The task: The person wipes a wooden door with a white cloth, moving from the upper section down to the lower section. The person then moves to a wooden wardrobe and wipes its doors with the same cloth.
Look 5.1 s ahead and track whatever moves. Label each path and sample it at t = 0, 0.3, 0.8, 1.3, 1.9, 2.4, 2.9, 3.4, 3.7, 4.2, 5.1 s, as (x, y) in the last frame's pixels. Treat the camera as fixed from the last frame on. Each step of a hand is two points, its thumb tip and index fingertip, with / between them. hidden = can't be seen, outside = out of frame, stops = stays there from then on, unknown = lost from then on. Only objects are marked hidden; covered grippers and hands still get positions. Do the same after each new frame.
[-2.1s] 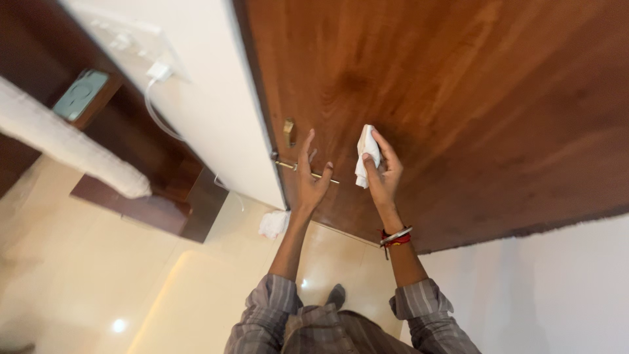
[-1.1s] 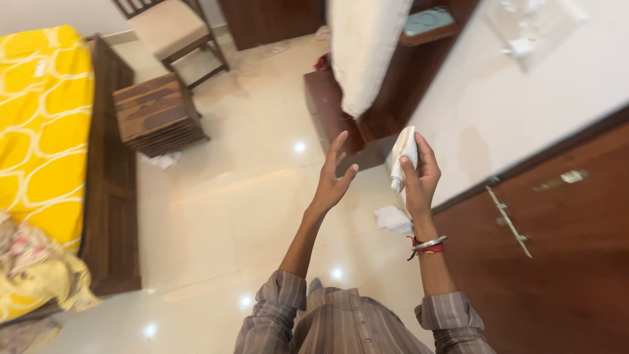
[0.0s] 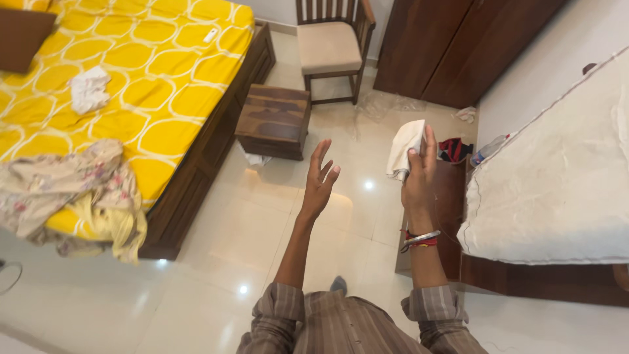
white cloth: (405, 148) (421, 112) (447, 25) outside outside outside outside outside outside outside outside
left hand: (337, 169)/(324, 143) (365, 124)/(355, 102) (394, 27)/(392, 9) outside outside outside outside outside outside stops
right hand: (410, 156)/(424, 131) (427, 115)/(444, 94) (455, 25)/(471, 10) outside outside outside outside outside outside outside outside

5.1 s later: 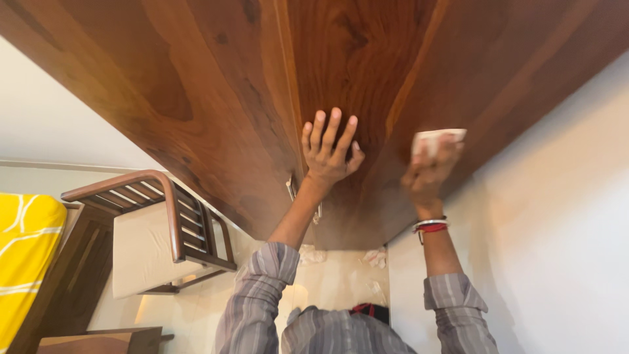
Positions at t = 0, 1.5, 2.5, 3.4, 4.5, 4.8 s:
white cloth: (438, 141) (450, 79) (362, 125) (341, 133) (415, 147) (388, 162)
left hand: (354, 141)/(353, 118) (285, 135)/(271, 107) (256, 110)/(245, 81) (255, 116)/(246, 90) (320, 177)/(316, 152) (352, 163)/(355, 140)
right hand: (415, 153)/(422, 132) (410, 111)/(434, 76) (338, 140)/(351, 116) (315, 156)/(327, 132) (393, 158)/(424, 143) (378, 167)/(391, 147)

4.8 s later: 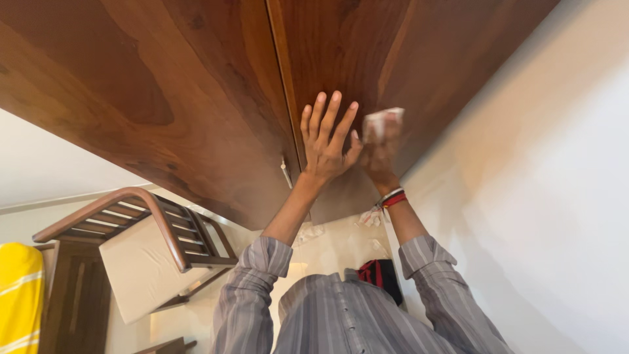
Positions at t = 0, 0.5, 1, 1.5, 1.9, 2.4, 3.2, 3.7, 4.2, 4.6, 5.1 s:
white cloth: (383, 122) (419, 93) (495, 43) (518, 36) (394, 97) (384, 34) (303, 94) (277, 86) (224, 181) (140, 102) (174, 115)
left hand: (351, 131)/(352, 106) (355, 121)/(351, 100) (354, 121)/(348, 101) (348, 128)/(344, 109) (335, 149)/(338, 131) (325, 177)/(325, 154) (283, 178)/(262, 157) (275, 166)/(265, 143) (227, 175)/(215, 160) (157, 88)/(118, 100) (191, 117)/(178, 108)
right hand: (375, 129)/(383, 106) (404, 118)/(414, 90) (463, 74)/(490, 41) (492, 60)/(524, 25) (379, 118)/(378, 97) (358, 89)/(358, 57) (302, 122)/(288, 102) (283, 118)/(266, 96) (249, 177)/(235, 165) (254, 91)/(233, 81) (255, 85)/(239, 72)

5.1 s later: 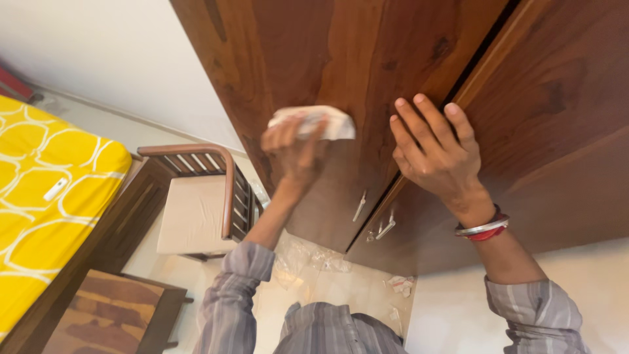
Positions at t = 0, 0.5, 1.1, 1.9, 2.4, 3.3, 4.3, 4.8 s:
white cloth: (314, 123) (336, 110) (250, 64) (187, 41) (200, 9) (237, 69) (278, 140) (309, 120)
left hand: (326, 130)/(322, 120) (343, 135)/(331, 107) (267, 83)/(234, 64) (215, 60)/(180, 35) (211, 32)/outside (253, 91)/(230, 64) (291, 147)/(269, 130) (320, 133)/(311, 112)
right hand: (404, 133)/(395, 116) (402, 137)/(398, 124) (403, 137)/(399, 129) (418, 141)/(426, 112) (431, 145)/(443, 118) (430, 145)/(456, 114) (428, 146)/(449, 115) (429, 147)/(447, 117)

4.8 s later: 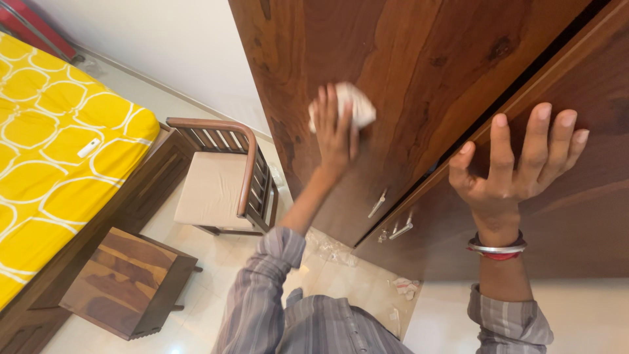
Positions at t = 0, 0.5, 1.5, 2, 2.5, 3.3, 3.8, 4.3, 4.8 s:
white cloth: (346, 107) (382, 42) (395, 152) (461, 78) (435, 110) (485, 58) (401, 148) (379, 136) (340, 46)
left hand: (354, 122)/(350, 98) (381, 75)/(385, 40) (400, 166)/(413, 145) (461, 112)/(498, 85) (424, 135)/(453, 112) (478, 93)/(517, 68) (408, 161)/(426, 154) (384, 149)/(398, 142) (339, 74)/(345, 51)
right hand: (471, 151)/(498, 121) (464, 150)/(474, 123) (465, 148)/(469, 126) (467, 163)/(483, 136) (467, 165)/(486, 143) (471, 164)/(480, 148) (471, 164)/(478, 148) (475, 162)/(480, 147) (464, 166)/(480, 149)

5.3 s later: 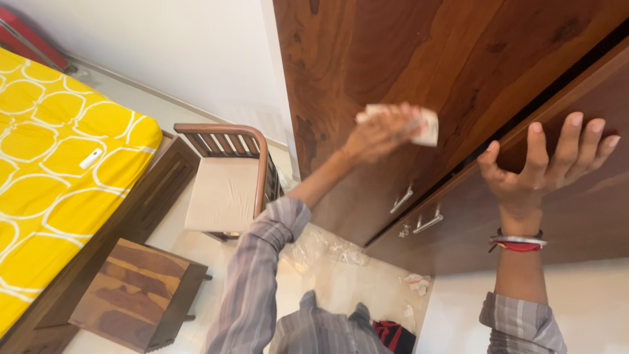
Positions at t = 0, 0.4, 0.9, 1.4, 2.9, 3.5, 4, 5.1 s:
white cloth: (403, 124) (324, 18) (347, 73) (332, 118) (279, 7) (459, 130) (447, 6) (410, 65)
left hand: (395, 131)/(422, 119) (337, 49)/(331, 21) (343, 91)/(348, 72) (330, 131)/(337, 115) (292, 31)/outside (454, 151)/(481, 137) (430, 33)/outside (419, 96)/(416, 65)

